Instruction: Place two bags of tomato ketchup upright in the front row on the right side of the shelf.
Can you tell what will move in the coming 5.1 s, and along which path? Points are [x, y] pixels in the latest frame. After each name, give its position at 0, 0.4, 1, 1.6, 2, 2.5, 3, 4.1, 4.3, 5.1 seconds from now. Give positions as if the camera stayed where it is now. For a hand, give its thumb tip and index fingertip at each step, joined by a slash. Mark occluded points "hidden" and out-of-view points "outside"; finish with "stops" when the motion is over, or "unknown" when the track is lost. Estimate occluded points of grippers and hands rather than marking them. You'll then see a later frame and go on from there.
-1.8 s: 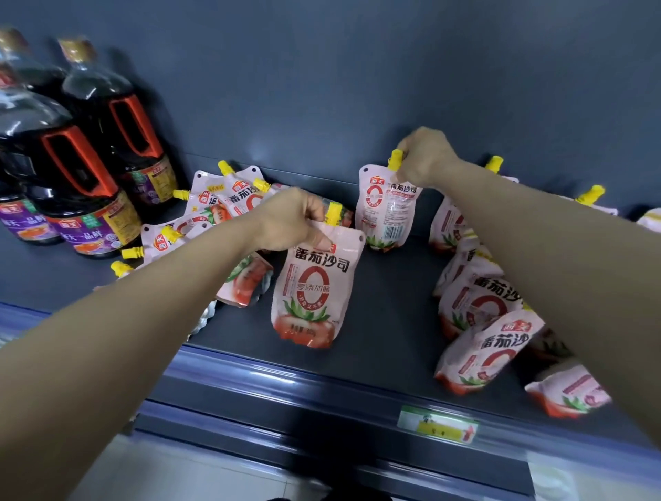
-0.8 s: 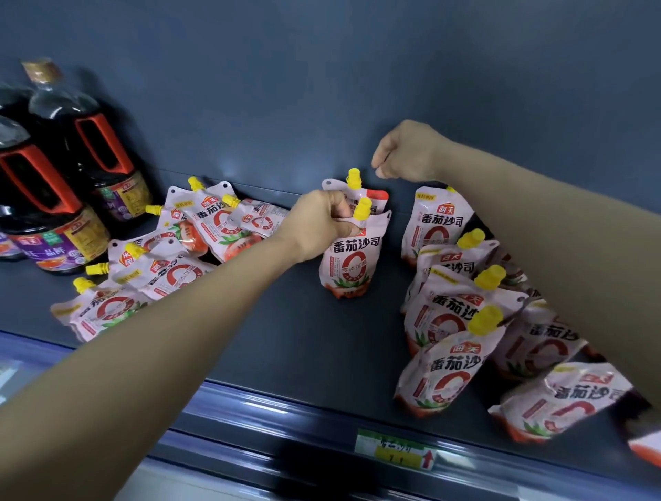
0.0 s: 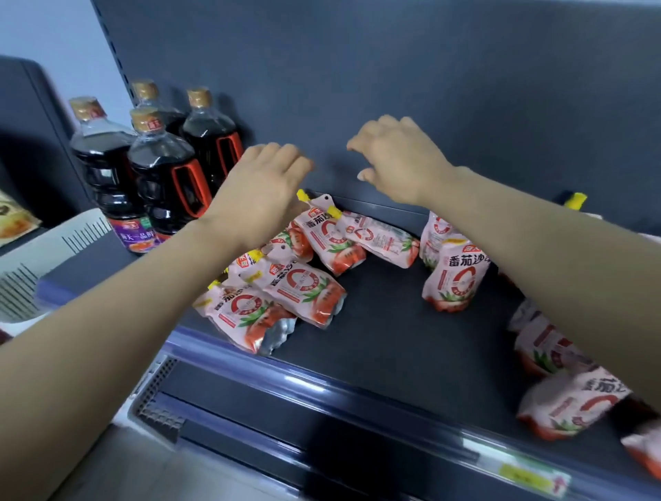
pink ketchup pouch: [378, 238] [378, 238] [382, 241] [381, 228] [393, 214] [399, 192] [420, 249] [463, 303] [461, 291] [470, 306]
pink ketchup pouch: [330, 238] [330, 238] [330, 238] [333, 236] [346, 233] [340, 208] [345, 240] [412, 327] [419, 329] [468, 338]
left hand: [302, 206]/[303, 167] [299, 227]/[300, 194] [298, 235]/[297, 208] [320, 221]/[305, 215] [333, 207]/[332, 205] [341, 178]/[332, 176] [351, 203]/[342, 201] [420, 296]/[424, 299] [426, 299]/[430, 303] [484, 319]/[486, 310]
right hand: [361, 168]/[353, 143] [359, 214]/[340, 194] [354, 243]/[329, 212] [369, 194]/[359, 189] [407, 183]/[393, 178] [421, 147]/[406, 142] [444, 187]/[426, 193] [503, 272]/[505, 269] [498, 258]/[489, 240] [522, 220]/[498, 216]

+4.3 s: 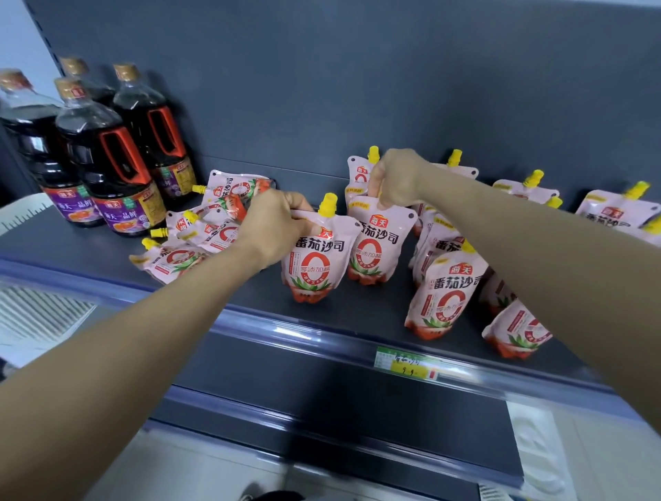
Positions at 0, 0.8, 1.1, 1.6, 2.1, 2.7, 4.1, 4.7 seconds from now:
pink ketchup pouch: [377, 241] [371, 253] stops
pink ketchup pouch: [318, 256] [362, 264] [359, 271] stops
pink ketchup pouch: [240, 188] [240, 188] [240, 188] [240, 188] [240, 188] [242, 194] [296, 183] [310, 179]
pink ketchup pouch: [214, 233] [214, 233] [214, 233] [214, 233] [230, 240] [225, 237] [235, 207] [264, 187]
left hand: [319, 229]/[316, 226] [366, 242]/[363, 232] [306, 200]/[296, 186] [175, 214]/[160, 185] [209, 237]/[188, 232] [200, 231]/[184, 236] [235, 184]/[228, 184] [274, 182]/[263, 183]
right hand: [378, 195]/[377, 184] [387, 160]/[375, 161] [338, 146]/[335, 140] [231, 160]/[224, 146] [230, 179]/[227, 172] [213, 193]/[208, 186] [297, 153]/[295, 148] [305, 161]/[314, 156]

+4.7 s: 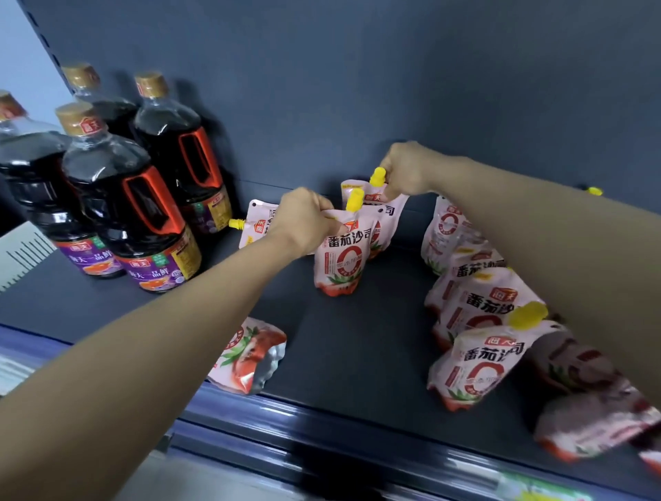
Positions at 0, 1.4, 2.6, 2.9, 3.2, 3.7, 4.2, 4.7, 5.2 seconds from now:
pink ketchup pouch: [380, 217] hidden hidden hidden hidden hidden [363, 196] stops
pink ketchup pouch: [344, 251] [325, 282] stops
pink ketchup pouch: [261, 223] [261, 223] [282, 239] [282, 240] [288, 234] [245, 250] [325, 297] [379, 281] [367, 283]
pink ketchup pouch: [227, 355] [227, 355] [233, 338] [233, 335] [235, 330] [201, 320] [259, 329] [343, 321] [324, 325]
left hand: [345, 231]/[334, 236] [180, 337]/[157, 307] [210, 325]/[194, 331] [210, 321]/[196, 321] [216, 310]/[194, 301] [178, 289]/[171, 273] [244, 299]/[230, 298] [333, 302]/[320, 297] [318, 310]/[302, 303]
right hand: [381, 200]/[393, 193] [233, 243]/[233, 236] [269, 256]/[246, 220] [267, 250]/[251, 218] [258, 235]/[250, 216] [255, 191]/[255, 197] [343, 232]/[357, 245] [399, 231]/[400, 229] [382, 233]/[380, 233]

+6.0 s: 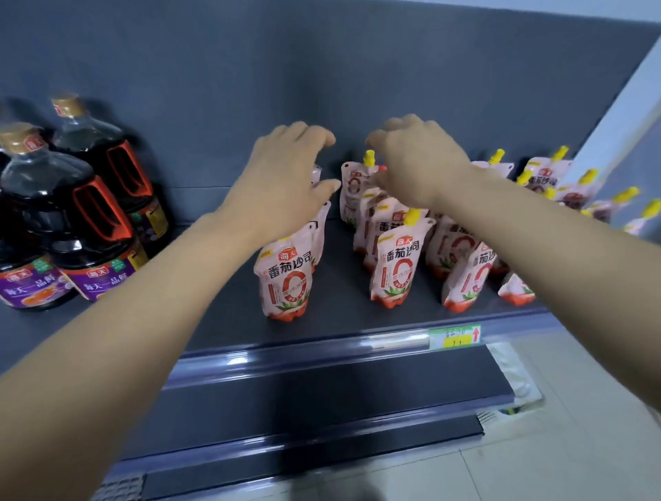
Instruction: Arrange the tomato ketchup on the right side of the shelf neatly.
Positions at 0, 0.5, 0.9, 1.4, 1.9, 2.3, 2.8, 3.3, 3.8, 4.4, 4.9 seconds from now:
pink ketchup pouch: hidden hidden [560, 203] [560, 203] [560, 203] [560, 203] [564, 198] [570, 196] [607, 188] [585, 190] [567, 194]
pink ketchup pouch: hidden hidden [583, 221] [583, 221] [583, 221] [583, 221] [583, 221] [583, 221] [583, 221] [595, 214] [631, 208]
left hand: [335, 176]/[330, 138] [488, 132]/[525, 66] outside outside [613, 165]/[612, 136] [578, 187]/[569, 168] [556, 193]/[565, 190] [562, 189]/[566, 188] [600, 169]/[598, 164] [596, 209]/[588, 209] [628, 187]/[614, 189]
right hand: [379, 161]/[378, 144] [565, 131]/[567, 81] outside outside [639, 148]/[634, 131] [585, 160]/[572, 144] [560, 171]/[588, 162] [566, 166]/[581, 166] [597, 160]/[585, 163] [589, 187]/[597, 190] [628, 185]/[620, 189]

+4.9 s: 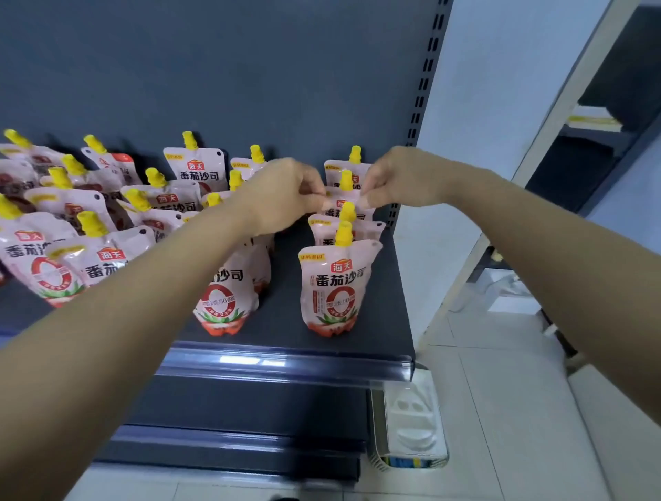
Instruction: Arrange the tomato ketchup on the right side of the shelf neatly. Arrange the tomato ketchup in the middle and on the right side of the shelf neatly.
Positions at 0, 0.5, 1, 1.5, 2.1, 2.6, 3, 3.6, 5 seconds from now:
pink ketchup pouch: [346, 229] [347, 231] [345, 236] [346, 234] [349, 236] [332, 252] stops
pink ketchup pouch: [336, 287] [339, 291] [344, 303] [346, 301] [345, 303] [350, 314] stops
pink ketchup pouch: [255, 263] [255, 263] [255, 263] [255, 263] [255, 263] [255, 263] [228, 227] [229, 230] [232, 244]
pink ketchup pouch: [236, 201] [236, 201] [236, 201] [236, 201] [236, 201] [236, 201] [236, 201] [236, 201] [251, 206]
pink ketchup pouch: [248, 169] [248, 169] [248, 169] [248, 169] [248, 169] [248, 169] [248, 169] [248, 169] [265, 176]
left hand: [331, 200]/[324, 202] [328, 270]/[330, 267] [329, 285]/[332, 284] [330, 279]/[329, 275] [322, 272]/[330, 269] [196, 223]/[199, 205] [188, 267]/[190, 262] [192, 268]/[193, 272] [224, 197]/[233, 191]
right hand: [362, 199]/[361, 204] [363, 228]/[368, 231] [364, 227]/[378, 233] [365, 221]/[372, 226] [380, 214]/[370, 211] [265, 197]/[260, 190] [250, 216]/[253, 209] [245, 218]/[262, 220] [274, 165]/[281, 153]

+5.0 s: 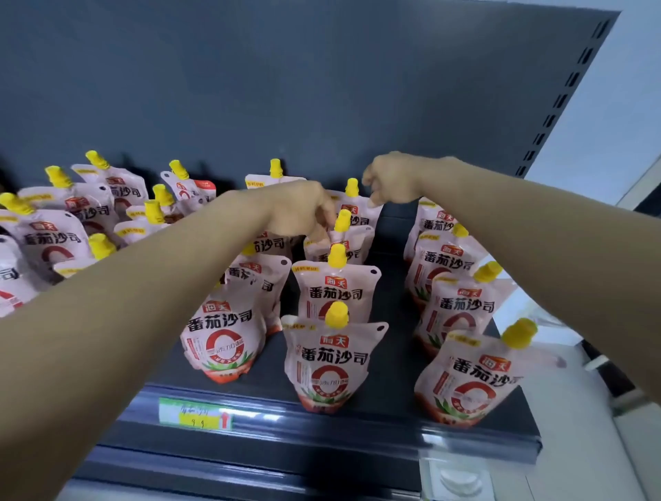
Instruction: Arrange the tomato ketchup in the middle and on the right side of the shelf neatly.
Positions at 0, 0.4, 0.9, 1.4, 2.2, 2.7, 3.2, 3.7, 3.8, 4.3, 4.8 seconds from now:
pink ketchup pouch: [356, 212] [355, 211] [358, 210] [361, 207] [338, 205] stops
pink ketchup pouch: [221, 333] [221, 333] [221, 333] [221, 333] [221, 333] [216, 331] [201, 347] [198, 343] [196, 343] stops
pink ketchup pouch: [258, 284] [258, 284] [258, 284] [258, 284] [258, 284] [248, 276] [232, 275] [226, 271] stops
left hand: [325, 240]/[331, 232] [336, 235]/[327, 232] [336, 225]/[336, 221] [341, 229]/[340, 226] [259, 202]/[270, 197] [204, 322]/[192, 314] [179, 328]/[168, 321] [173, 320]/[180, 310] [173, 320]/[181, 311] [114, 239]/[129, 230] [202, 206]/[217, 193]
right hand: [371, 203]/[374, 188] [357, 202]/[367, 203] [364, 200]/[375, 202] [380, 195]/[382, 198] [314, 189]/[315, 191] [247, 271]/[267, 261] [247, 265]/[258, 257] [231, 265]/[244, 258] [232, 267]/[245, 259] [202, 224]/[192, 209] [272, 182]/[280, 166]

